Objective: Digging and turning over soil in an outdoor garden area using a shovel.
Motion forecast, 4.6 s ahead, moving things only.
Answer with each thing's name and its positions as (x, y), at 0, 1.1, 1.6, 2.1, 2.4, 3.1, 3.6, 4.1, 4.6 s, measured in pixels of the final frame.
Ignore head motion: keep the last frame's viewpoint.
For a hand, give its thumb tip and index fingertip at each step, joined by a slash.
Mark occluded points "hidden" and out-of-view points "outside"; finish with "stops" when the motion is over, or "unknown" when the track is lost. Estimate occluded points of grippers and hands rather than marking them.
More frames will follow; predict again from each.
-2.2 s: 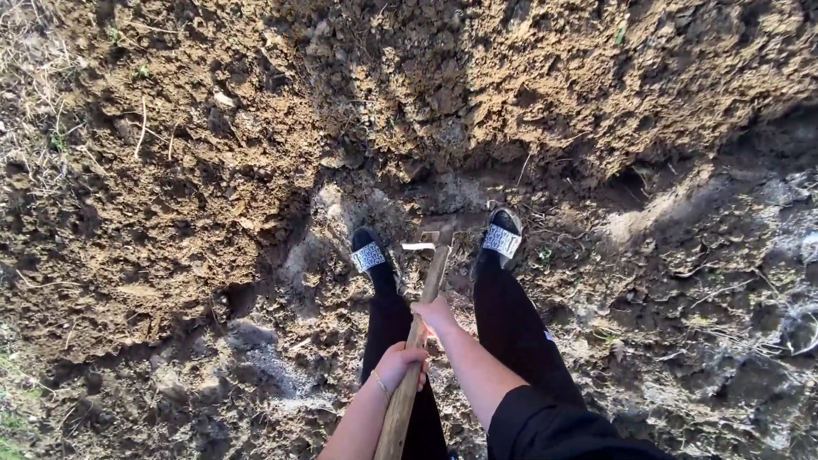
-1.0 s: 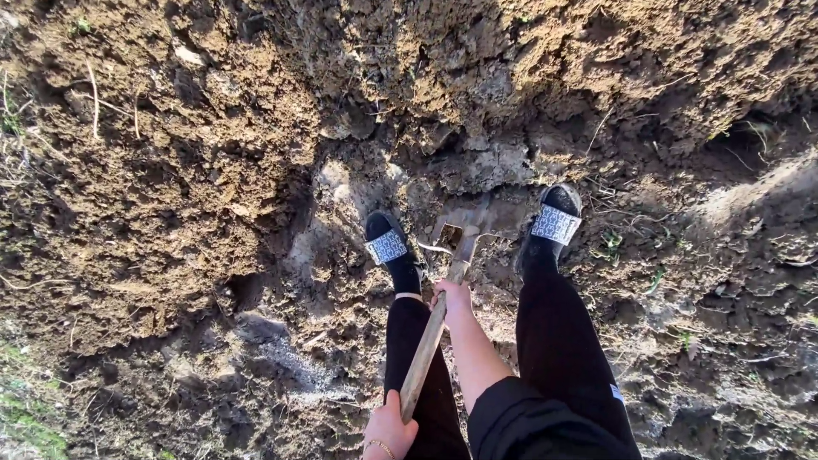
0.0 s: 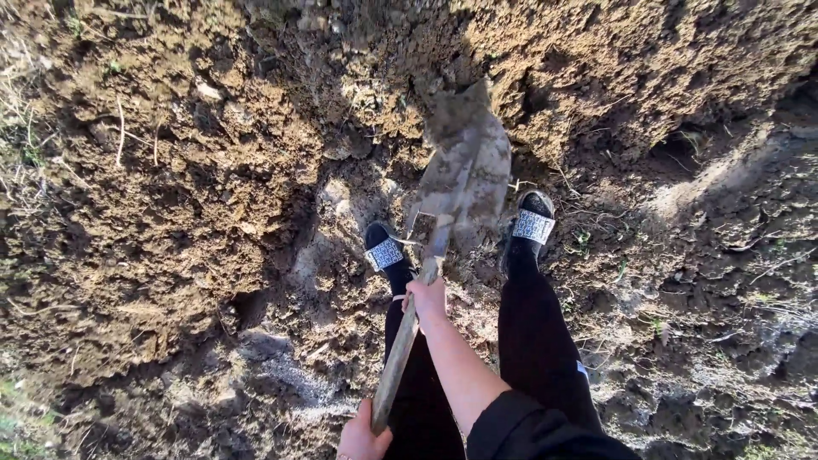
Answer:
wooden-handled shovel: (431, 266) (428, 284) (356, 322) (341, 297) (333, 278) (331, 262) (331, 289) (308, 294) (248, 260)
right hand: (410, 292)/(419, 281) (406, 307)/(415, 301) (338, 353)/(345, 354) (327, 319)/(336, 310) (322, 305)/(326, 301) (328, 253)/(328, 255) (327, 284)/(337, 277) (317, 291)/(324, 281) (255, 271)/(274, 248)

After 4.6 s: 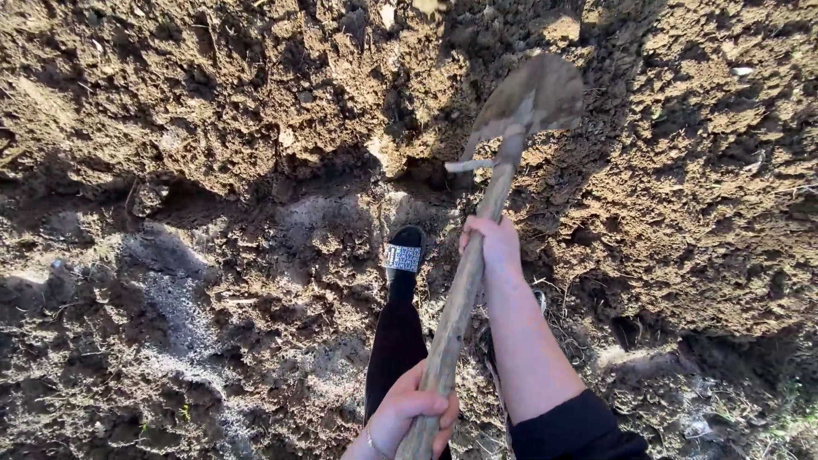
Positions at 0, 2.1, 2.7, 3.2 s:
wooden-handled shovel: (488, 217) (584, 405) (497, 418) (442, 392)
right hand: (461, 225)/(473, 216) outside/(558, 447) outside (418, 428)/(422, 415)

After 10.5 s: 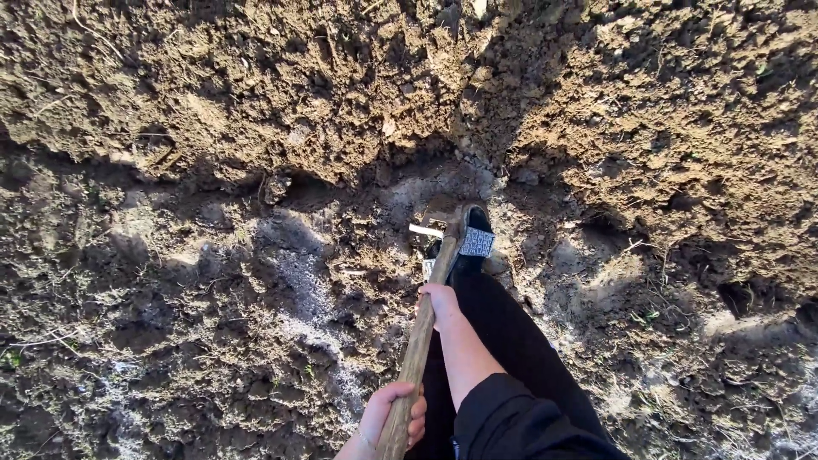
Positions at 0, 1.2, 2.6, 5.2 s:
wooden-handled shovel: (428, 304) (426, 275) (399, 230) (481, 314)
left hand: (416, 383)/(421, 392) (411, 374)/(401, 361) (416, 378)/(414, 364) unknown
right hand: (421, 290)/(425, 291) (412, 289)/(421, 286) (390, 254)/(401, 244) (458, 327)/(460, 328)

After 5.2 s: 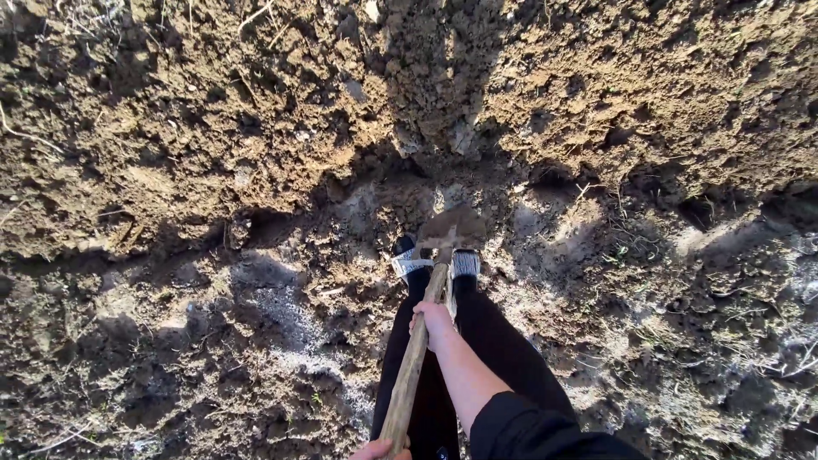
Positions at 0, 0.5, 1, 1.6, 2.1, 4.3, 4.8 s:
wooden-handled shovel: (433, 291) (439, 261) (434, 266) (490, 248) (514, 241) (387, 348) (376, 316)
right hand: (414, 309)/(418, 310) (424, 272)/(428, 273) (429, 251)/(430, 249) (478, 246)/(487, 241) (493, 248)/(503, 242) (369, 374)/(381, 363) (360, 339)/(371, 329)

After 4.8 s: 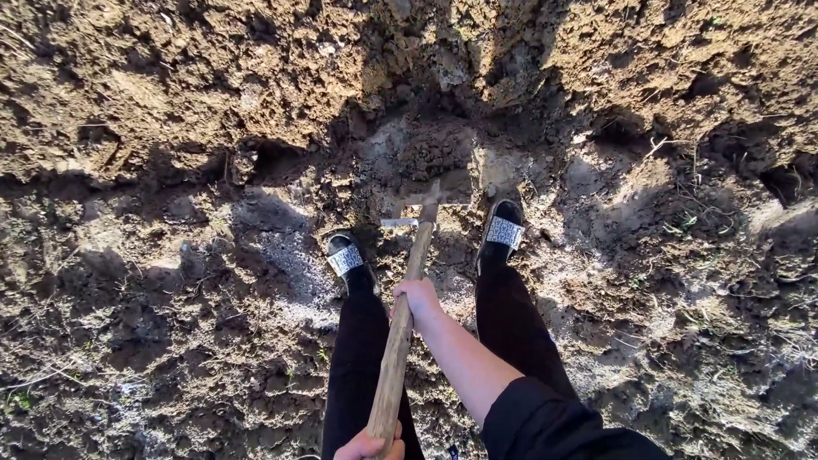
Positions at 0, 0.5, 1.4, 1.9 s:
wooden-handled shovel: (414, 271) (407, 228) (390, 223) (421, 228)
right hand: (395, 296)/(405, 285) (391, 247)/(396, 244) (378, 240)/(394, 233) (401, 239)/(424, 228)

